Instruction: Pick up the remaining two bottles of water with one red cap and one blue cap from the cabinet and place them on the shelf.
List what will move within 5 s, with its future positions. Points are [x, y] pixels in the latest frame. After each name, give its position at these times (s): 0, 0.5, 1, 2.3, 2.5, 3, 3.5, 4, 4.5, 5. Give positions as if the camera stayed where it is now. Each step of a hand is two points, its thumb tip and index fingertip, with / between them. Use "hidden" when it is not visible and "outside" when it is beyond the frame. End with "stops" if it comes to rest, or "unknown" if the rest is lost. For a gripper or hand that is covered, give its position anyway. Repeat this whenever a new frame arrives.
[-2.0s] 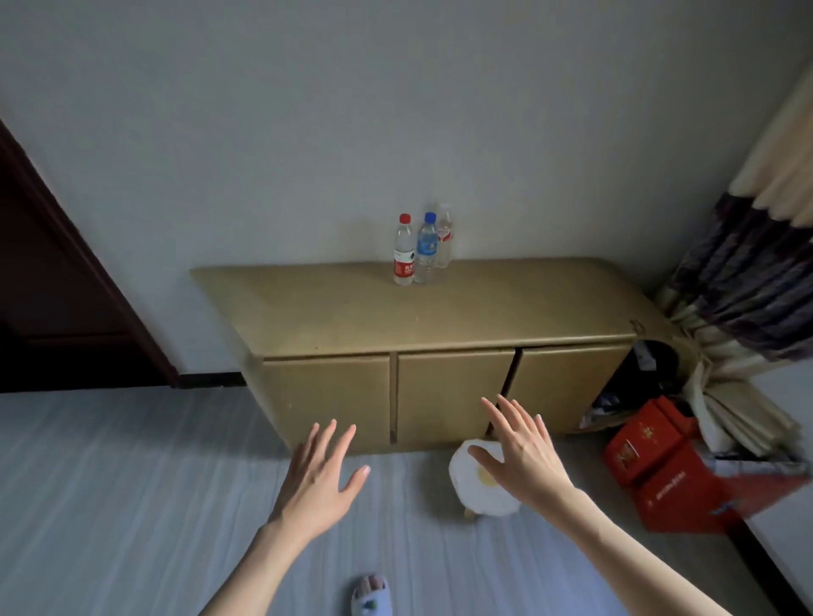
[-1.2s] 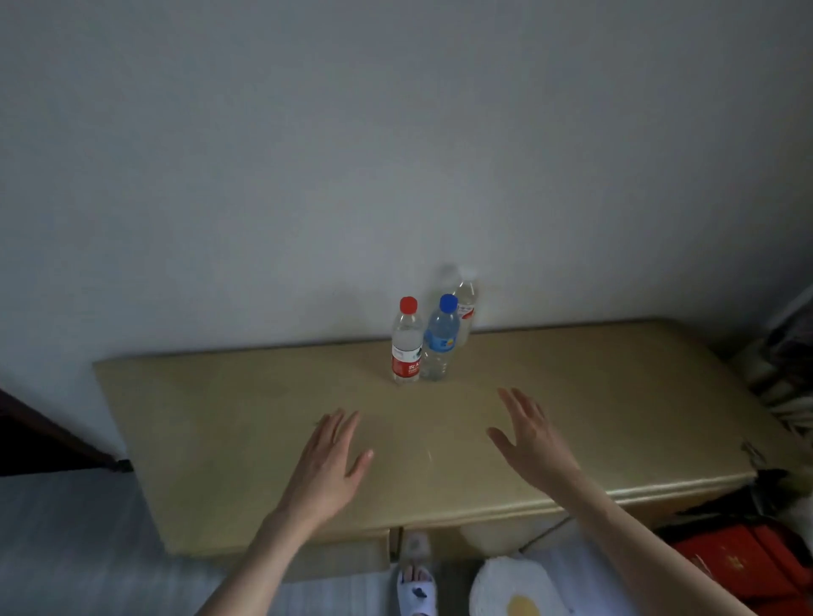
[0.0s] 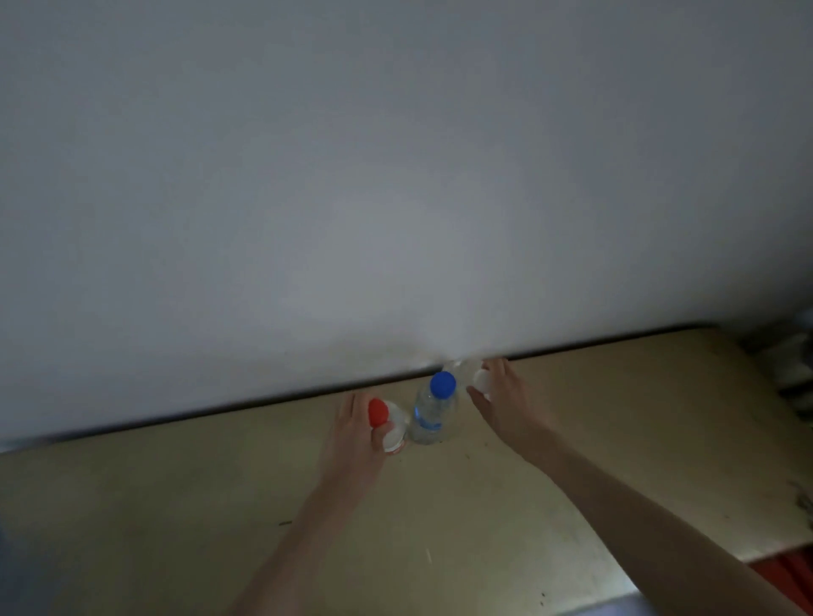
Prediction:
red-capped water bottle: [389, 425] [403, 584] outside hidden hidden hidden hidden hidden hidden hidden
white-capped water bottle: [467, 377] outside outside hidden hidden hidden hidden hidden hidden hidden
left hand: [384, 420]/[376, 401] [419, 568]/[429, 532] outside unknown
right hand: [472, 390]/[487, 376] outside unknown

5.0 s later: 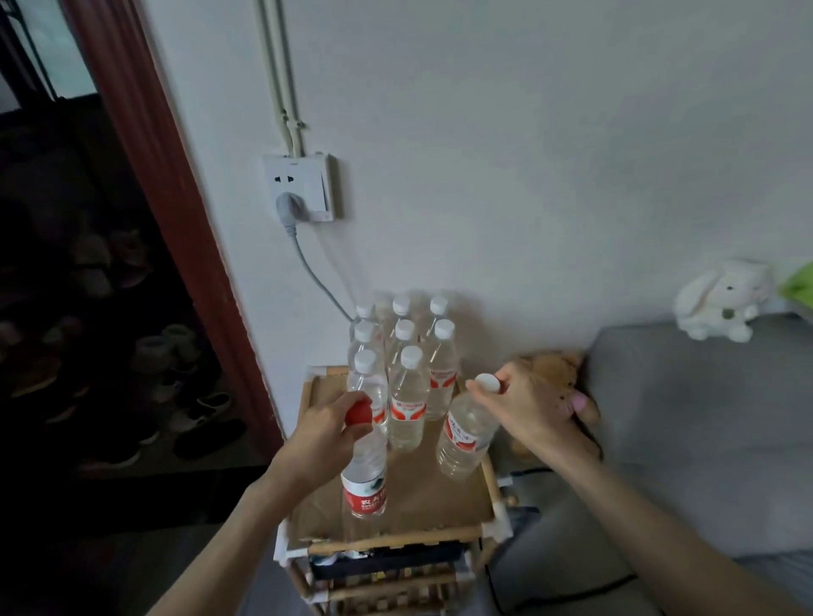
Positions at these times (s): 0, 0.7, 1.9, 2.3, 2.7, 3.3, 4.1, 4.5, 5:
red-capped water bottle: [363, 465] [375, 440] [376, 452] [382, 443] [389, 446] [381, 432] [377, 428] [368, 436] [366, 436]
white-capped water bottle: [467, 428] [457, 399] [455, 402] [453, 398] stops
left hand: [368, 418]/[371, 390] [378, 412]/[384, 382] [382, 417]/[382, 388] [391, 407]/[370, 391] [395, 429]/[410, 404] [398, 408]/[381, 382] [388, 408]/[357, 382] [395, 470]/[346, 451] [384, 471]/[355, 452]
right hand: [470, 376]/[495, 388] [460, 376]/[455, 354] [453, 376]/[458, 364] [451, 374]/[448, 357] [452, 367]/[445, 349] [449, 368]/[451, 337] [434, 426]/[446, 392] [435, 427]/[450, 400] [435, 432]/[448, 410]

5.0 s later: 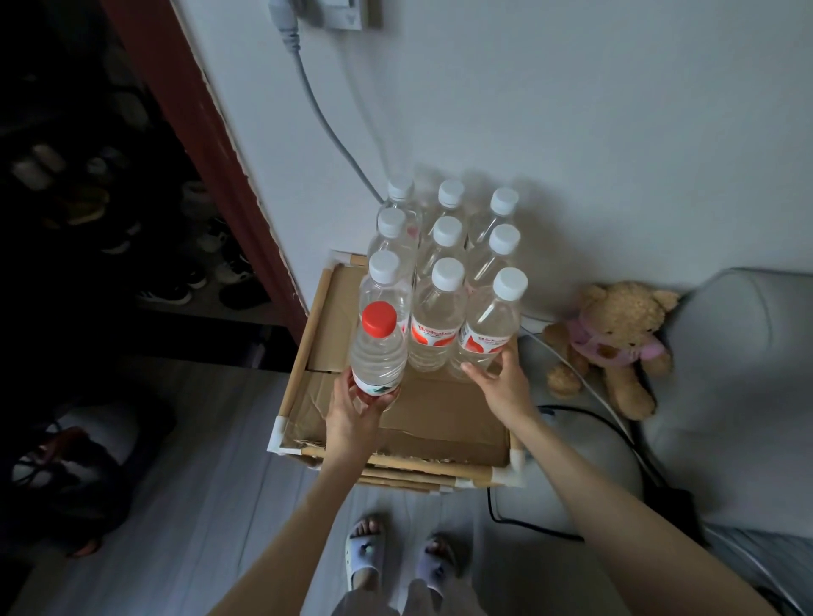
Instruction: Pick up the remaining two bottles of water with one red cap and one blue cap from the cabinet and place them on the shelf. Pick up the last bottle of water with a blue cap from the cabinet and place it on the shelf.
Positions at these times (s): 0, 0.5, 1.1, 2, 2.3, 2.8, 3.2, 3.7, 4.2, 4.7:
left hand: [392, 396]/[363, 367] [401, 392]/[363, 362] [401, 410]/[342, 373] unknown
right hand: [463, 363]/[484, 338] [457, 364]/[476, 347] [460, 400]/[484, 374] unknown

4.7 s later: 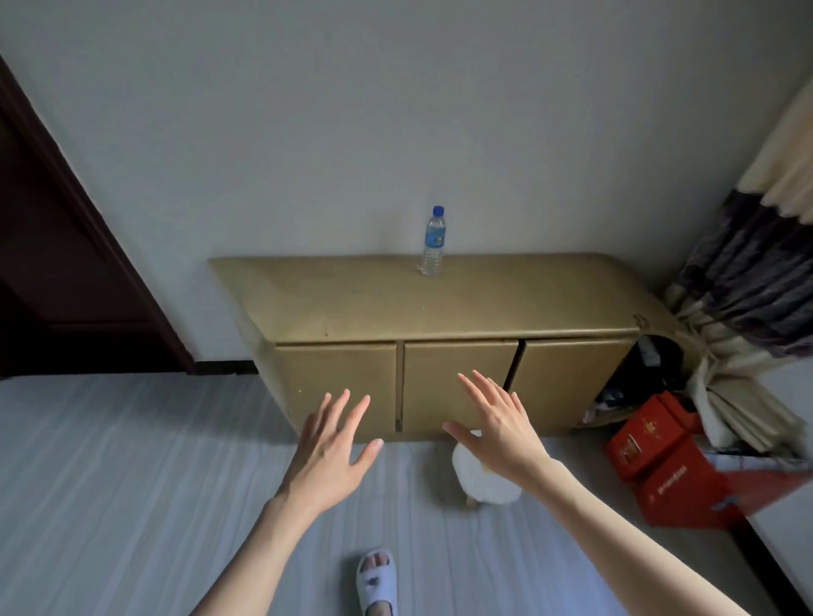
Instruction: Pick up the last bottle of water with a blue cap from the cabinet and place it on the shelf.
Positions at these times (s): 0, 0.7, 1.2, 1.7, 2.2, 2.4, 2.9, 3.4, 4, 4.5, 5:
blue-capped water bottle: [433, 241] [433, 241] [435, 233] [432, 231] [449, 239] [473, 244] [564, 329] outside hidden hidden hidden
left hand: [385, 444]/[363, 391] [393, 272]/[386, 266] [402, 289]/[399, 277] [400, 301]/[396, 304] [407, 282]/[407, 274] [425, 261]/[430, 258] [525, 325]/[556, 315] outside unknown
right hand: [446, 419]/[460, 368] [429, 268]/[443, 251] [428, 249]/[442, 243] [424, 240]/[435, 234] [444, 248]/[451, 243] [465, 251]/[476, 249] [548, 329]/[577, 338] outside unknown

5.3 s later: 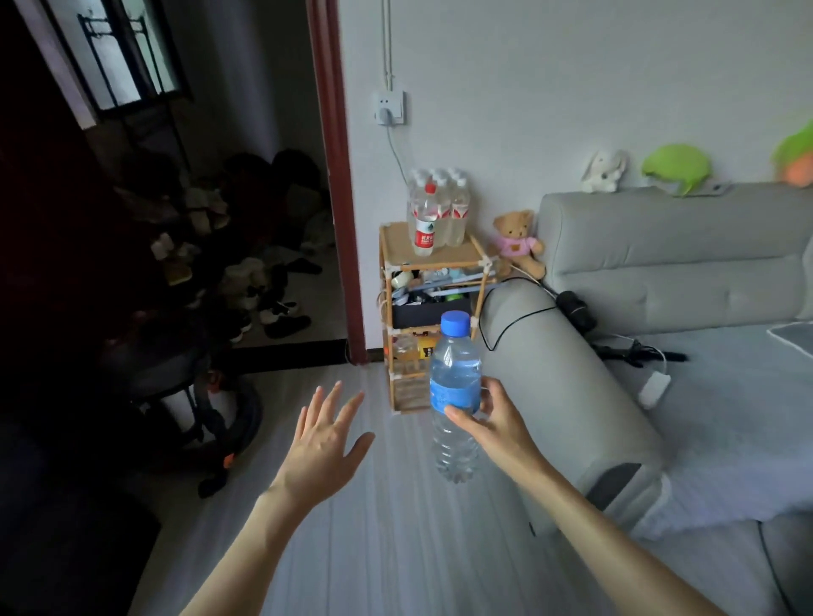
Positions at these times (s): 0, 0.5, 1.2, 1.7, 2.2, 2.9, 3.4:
blue-capped water bottle: [455, 396] [483, 273] [459, 209] [448, 212] [448, 214] stops
left hand: [370, 430]/[358, 383] [425, 291]/[416, 268] [422, 248]/[414, 249] stops
right hand: [446, 409]/[462, 382] [477, 279]/[488, 268] [454, 217]/[462, 207] [441, 221]/[449, 211] [441, 222]/[451, 216] [444, 231]/[451, 221] [444, 230]/[450, 222]

